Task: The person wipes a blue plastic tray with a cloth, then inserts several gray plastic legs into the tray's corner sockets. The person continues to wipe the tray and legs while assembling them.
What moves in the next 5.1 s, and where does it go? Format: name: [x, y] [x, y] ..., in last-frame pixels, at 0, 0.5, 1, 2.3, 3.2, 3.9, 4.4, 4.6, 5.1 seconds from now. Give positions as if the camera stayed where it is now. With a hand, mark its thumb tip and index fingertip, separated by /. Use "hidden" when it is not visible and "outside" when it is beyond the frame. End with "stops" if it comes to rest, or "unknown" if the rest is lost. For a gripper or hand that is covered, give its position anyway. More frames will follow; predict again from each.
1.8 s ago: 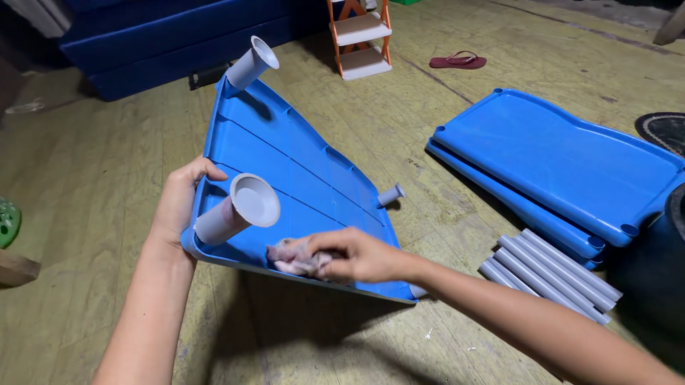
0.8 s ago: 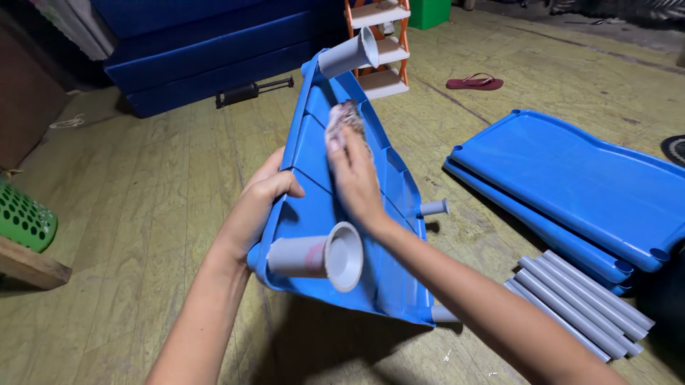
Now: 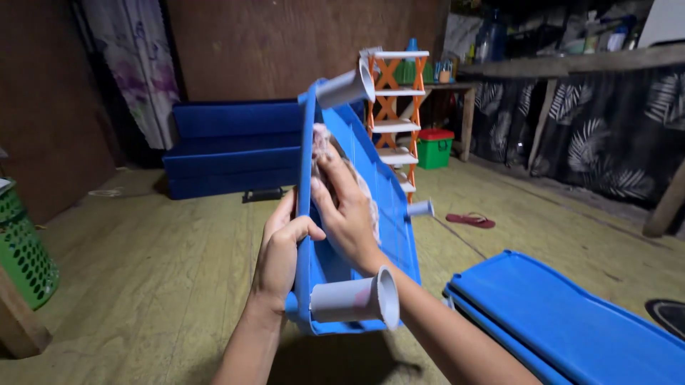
blue plastic tray with gray legs: [359, 214] [328, 184] [334, 200] [375, 289] [359, 292] [374, 305] [323, 338] stops
pale pink cloth: [340, 171] [348, 63] [361, 104] [399, 231] [368, 231] [392, 240] [342, 263] [348, 281] [354, 276]
left hand: [314, 232]/[326, 183] [292, 220]/[305, 143] [295, 244]/[314, 163] [336, 294]/[352, 243] [308, 300]/[327, 239] [331, 305]/[341, 248] [280, 255]/[281, 258] [278, 259]/[275, 260] [270, 266]/[276, 259]
right hand: [317, 183]/[319, 157] [338, 70]/[342, 53] [351, 84]/[345, 63] [388, 205]/[384, 200] [354, 235]/[361, 221] [371, 203]/[367, 193] [316, 261]/[315, 244] [332, 268]/[333, 255] [334, 249]/[334, 246]

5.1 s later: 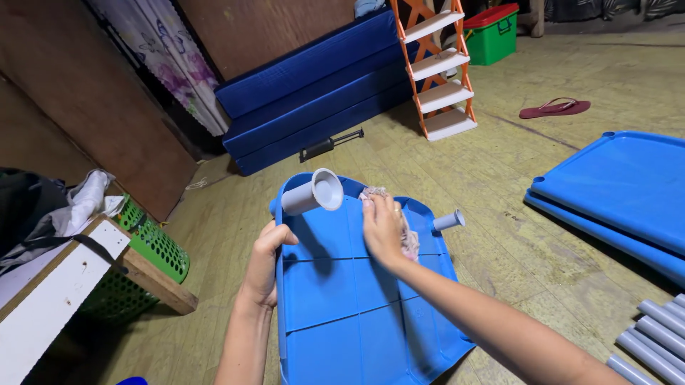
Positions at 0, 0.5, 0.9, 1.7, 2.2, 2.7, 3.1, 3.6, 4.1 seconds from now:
blue plastic tray with gray legs: [362, 291] [361, 286] [358, 289] [363, 291] [372, 283] [373, 289] [374, 290] [371, 266] [377, 254]
pale pink cloth: [394, 222] [399, 232] [327, 249] [339, 234] [343, 237] [386, 215] [396, 214] [400, 209] [363, 271]
left hand: [293, 236]/[298, 227] [291, 233]/[296, 228] [282, 207]/[298, 213] [270, 189]/[304, 193] [299, 198]/[315, 195] [302, 226]/[315, 212] [318, 224]/[326, 205] [395, 284]/[378, 219] [327, 209]/[349, 211]
right hand: [365, 201]/[366, 197] [380, 224]/[382, 211] [295, 283]/[290, 247] [287, 267]/[295, 217] [326, 259]/[317, 229] [362, 206]/[361, 196] [374, 191]/[371, 198] [388, 167]/[394, 176] [326, 294]/[336, 278]

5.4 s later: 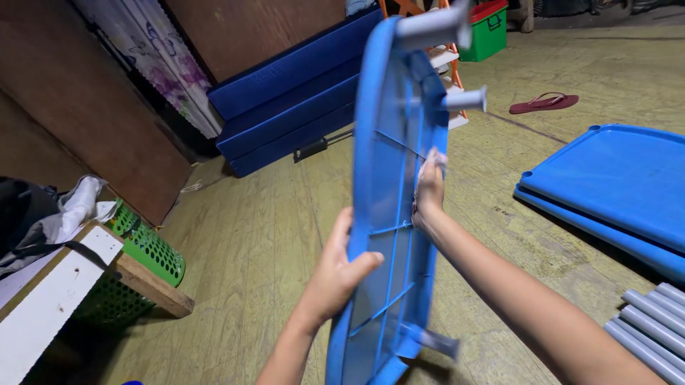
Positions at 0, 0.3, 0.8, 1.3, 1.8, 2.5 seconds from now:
blue plastic tray with gray legs: [394, 203] [407, 219] [389, 264] [401, 281] stops
pale pink cloth: [433, 169] [433, 230] [433, 329] [468, 298] [449, 282] [398, 286]
left hand: [379, 256]/[372, 208] [407, 279]/[412, 229] [380, 301]/[393, 268] [425, 333]/[429, 315] [420, 334]/[403, 300] [363, 337]/[327, 301]
right hand: [427, 158]/[423, 147] [408, 196]/[396, 186] [417, 315]/[408, 309] [449, 284]/[442, 290] [440, 280]/[440, 258] [381, 300]/[381, 275]

